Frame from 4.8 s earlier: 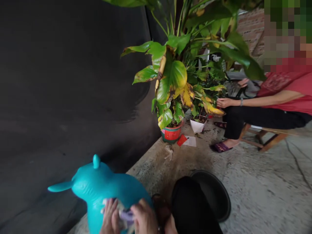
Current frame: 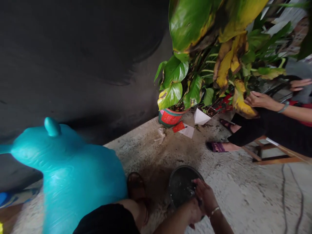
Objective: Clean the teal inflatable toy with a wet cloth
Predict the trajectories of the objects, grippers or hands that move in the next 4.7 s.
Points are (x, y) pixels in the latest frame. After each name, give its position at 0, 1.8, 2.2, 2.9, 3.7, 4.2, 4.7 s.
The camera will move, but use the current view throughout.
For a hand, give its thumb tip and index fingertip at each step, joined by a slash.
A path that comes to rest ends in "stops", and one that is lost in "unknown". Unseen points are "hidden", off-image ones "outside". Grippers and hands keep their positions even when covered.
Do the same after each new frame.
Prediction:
white and purple striped cloth: (198, 203) (197, 168) (147, 173) (77, 213) outside outside (73, 217)
left hand: (208, 195)/(206, 194) (203, 177)/(196, 172) (136, 180)/(144, 149) unknown
right hand: (196, 179)/(194, 183) (206, 173)/(206, 163) (149, 144)/(154, 138) (99, 196)/(99, 194) outside (31, 189)/(49, 186) (94, 206)/(97, 195)

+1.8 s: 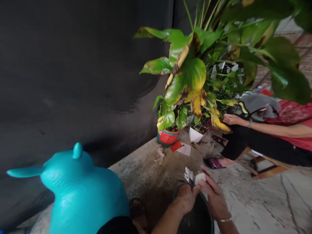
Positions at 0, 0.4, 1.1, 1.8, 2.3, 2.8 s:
white and purple striped cloth: (195, 179) (157, 174) outside outside (42, 227) outside
left hand: (200, 185)/(195, 185) (152, 172)/(153, 158) unknown
right hand: (201, 181)/(201, 173) (157, 154)/(159, 151) (107, 219)/(106, 217) outside (76, 194)/(81, 196) (104, 228)/(105, 218)

